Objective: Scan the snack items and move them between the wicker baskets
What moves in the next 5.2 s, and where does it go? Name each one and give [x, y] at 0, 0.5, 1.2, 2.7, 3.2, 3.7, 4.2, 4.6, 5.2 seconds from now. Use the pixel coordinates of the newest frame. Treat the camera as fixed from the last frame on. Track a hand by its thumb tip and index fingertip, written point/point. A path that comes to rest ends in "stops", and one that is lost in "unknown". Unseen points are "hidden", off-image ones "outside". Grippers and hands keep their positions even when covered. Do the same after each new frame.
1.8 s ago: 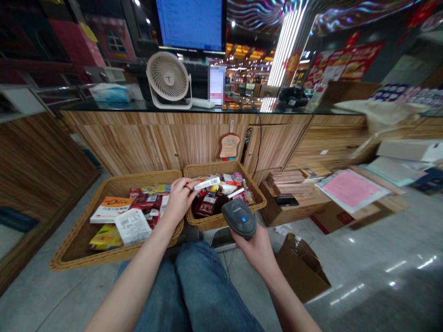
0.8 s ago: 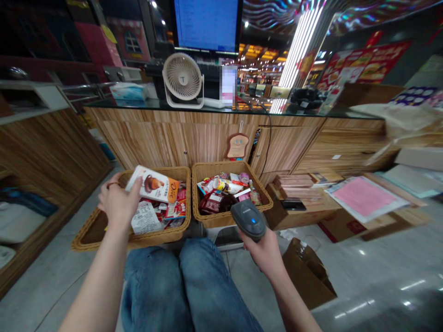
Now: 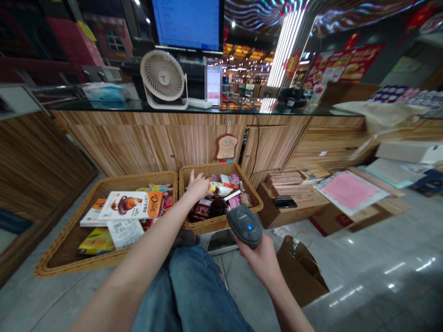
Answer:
gray barcode scanner: [244, 226] [238, 225] [218, 230] [233, 229] [224, 227] [217, 225] [212, 226] [221, 227] [234, 227]
white and yellow snack cup: [221, 189] [217, 187] [201, 191] [147, 190] stops
small pink and white candy bottle: hidden hidden hidden hidden [194, 187] [189, 186] [189, 186] [152, 183] [136, 208]
left hand: [212, 194]/[212, 184] [210, 193]/[208, 182] [190, 201]/[191, 188] [207, 191]/[205, 185] [184, 186]/[185, 187] [178, 187]/[187, 192] [179, 186]/[185, 192] [143, 191]/[153, 190] [205, 193]/[203, 184]
right hand: [236, 238]/[240, 241] [230, 238]/[235, 243] [213, 244]/[213, 243] [227, 241]/[229, 244] [218, 241]/[222, 245] [211, 240]/[213, 240] [209, 241]/[211, 242] [215, 241]/[217, 241] [228, 239]/[232, 245]

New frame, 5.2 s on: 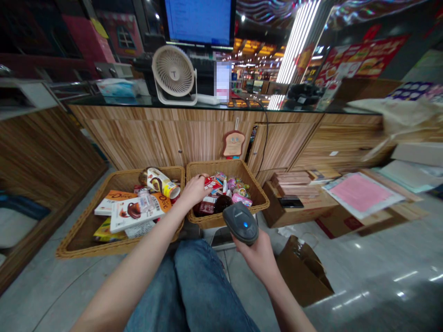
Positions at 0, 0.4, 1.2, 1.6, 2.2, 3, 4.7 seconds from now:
gray barcode scanner: [240, 222] [246, 223] [238, 223] [237, 222] [234, 224] [262, 219] [236, 226]
bright red chocolate pouch with blue edge: [213, 184] [215, 183] [204, 180] [202, 181] [128, 174] [102, 216] [102, 216]
snack cup with dark brown lid: [222, 202] [222, 202] [222, 202] [222, 202] [222, 202] [225, 200] [121, 186]
left hand: [212, 189]/[210, 180] [217, 194]/[211, 185] [195, 175]/[207, 180] [193, 177]/[206, 181] [147, 180]/[131, 174] [238, 210]/[229, 200] [126, 192]/[101, 187]
right hand: [234, 234]/[239, 240] [240, 234]/[243, 239] [232, 235]/[234, 238] [231, 234]/[234, 236] [229, 237]/[234, 243] [253, 228]/[255, 237] [229, 238]/[234, 242]

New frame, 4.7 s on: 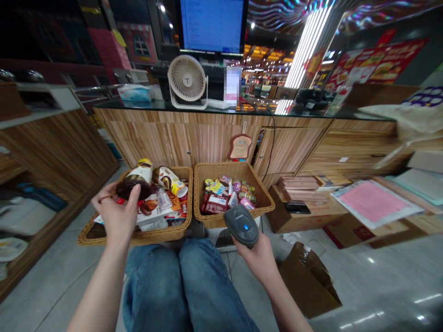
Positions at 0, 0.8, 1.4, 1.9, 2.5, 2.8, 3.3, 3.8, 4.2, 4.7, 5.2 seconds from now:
gray barcode scanner: [242, 225] [259, 222] [258, 223] [239, 224] [241, 224] [246, 223] [259, 223] [261, 223] [259, 223] [244, 223] [241, 224]
snack cup with dark brown lid: [136, 182] [146, 182] stops
dark red snack packet: [215, 203] [215, 203] [221, 191] [215, 189] [203, 182] [157, 192] [147, 212] stops
dark red snack packet: hidden hidden hidden hidden [217, 204] [217, 204] [217, 204] [217, 204] [222, 189] [216, 187] [215, 186]
left hand: [140, 188]/[119, 182] [211, 212]/[217, 196] [212, 201]/[216, 183] [208, 200]/[208, 177] [201, 194]/[187, 170] [173, 193]/[151, 172] [206, 213]/[216, 197] [211, 211]/[222, 199] [210, 200]/[219, 179] [208, 199]/[209, 176] [209, 197]/[207, 174]
right hand: [234, 236]/[239, 241] [251, 232]/[255, 240] [250, 233]/[254, 240] [233, 234]/[235, 237] [234, 235]/[237, 238] [237, 234]/[242, 240] [251, 233]/[254, 242] [252, 232]/[256, 240] [251, 233]/[255, 238] [237, 234]/[239, 238] [235, 236]/[237, 239]

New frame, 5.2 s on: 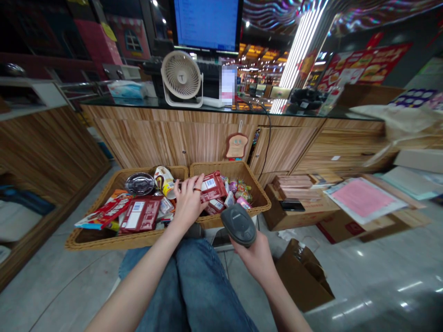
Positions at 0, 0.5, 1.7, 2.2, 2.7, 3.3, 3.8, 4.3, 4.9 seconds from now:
gray barcode scanner: [238, 224] [240, 224] [255, 224] [256, 224] [258, 227] [245, 226] [234, 223] stops
dark red snack packet: [211, 186] [155, 189] [143, 208] stops
yellow and blue bunny candy pack: [213, 186] [213, 186] [213, 186] [215, 191] [210, 188] [201, 185] stops
left hand: [206, 198]/[203, 174] [170, 187]/[144, 167] [208, 199]/[215, 181] [206, 203]/[214, 185] unknown
right hand: [232, 236]/[234, 239] [233, 236]/[238, 241] [248, 234]/[252, 239] [249, 234]/[252, 239] [250, 236]/[254, 243] [238, 237]/[242, 242] [228, 236]/[229, 236] [228, 236]/[231, 239] [228, 236]/[233, 242]

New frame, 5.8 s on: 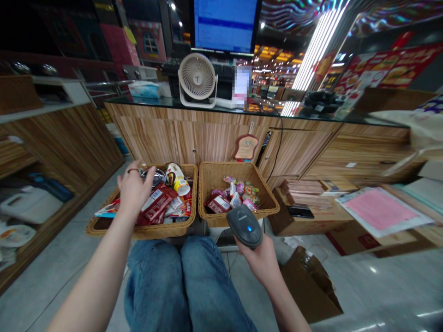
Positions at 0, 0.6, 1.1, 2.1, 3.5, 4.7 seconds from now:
gray barcode scanner: [244, 226] [269, 225] [270, 226] [251, 226] [271, 227] [243, 225]
dark red snack packet: [219, 204] [219, 204] [223, 203] [214, 182] [151, 196] [151, 196]
red packet with white label: hidden hidden hidden hidden [227, 189] [208, 182]
left hand: [155, 168]/[142, 162] [212, 210]/[225, 196] [212, 205]/[227, 197] [207, 193]/[205, 169] [225, 198]/[232, 183] [202, 195]/[199, 170]
right hand: [237, 236]/[241, 243] [260, 234]/[263, 242] [262, 234]/[265, 244] [243, 237]/[248, 243] [264, 235]/[267, 244] [237, 238]/[239, 242]

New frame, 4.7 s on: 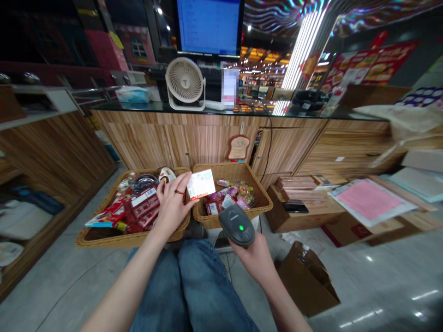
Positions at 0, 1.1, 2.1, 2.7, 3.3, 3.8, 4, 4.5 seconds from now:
gray barcode scanner: [237, 225] [255, 223] [258, 224] [243, 222] [243, 224] [241, 224] [246, 225] [263, 225]
red packet with white label: [201, 184] [151, 190] stops
clear tube of colorful candy: [224, 183] [224, 183] [223, 180] [226, 183] [220, 182] [172, 175] [179, 175] [181, 174]
left hand: [195, 198]/[190, 173] [216, 187]/[217, 169] [220, 182]/[216, 177] [215, 189]/[211, 183] [208, 186]/[203, 180] [177, 179]/[174, 169] [190, 179]/[188, 170] [237, 195]/[249, 192]
right hand: [231, 237]/[234, 242] [248, 233]/[252, 240] [251, 232]/[254, 238] [237, 234]/[238, 234] [237, 234]/[240, 239] [235, 236]/[239, 242] [240, 236]/[245, 242] [255, 234]/[260, 242]

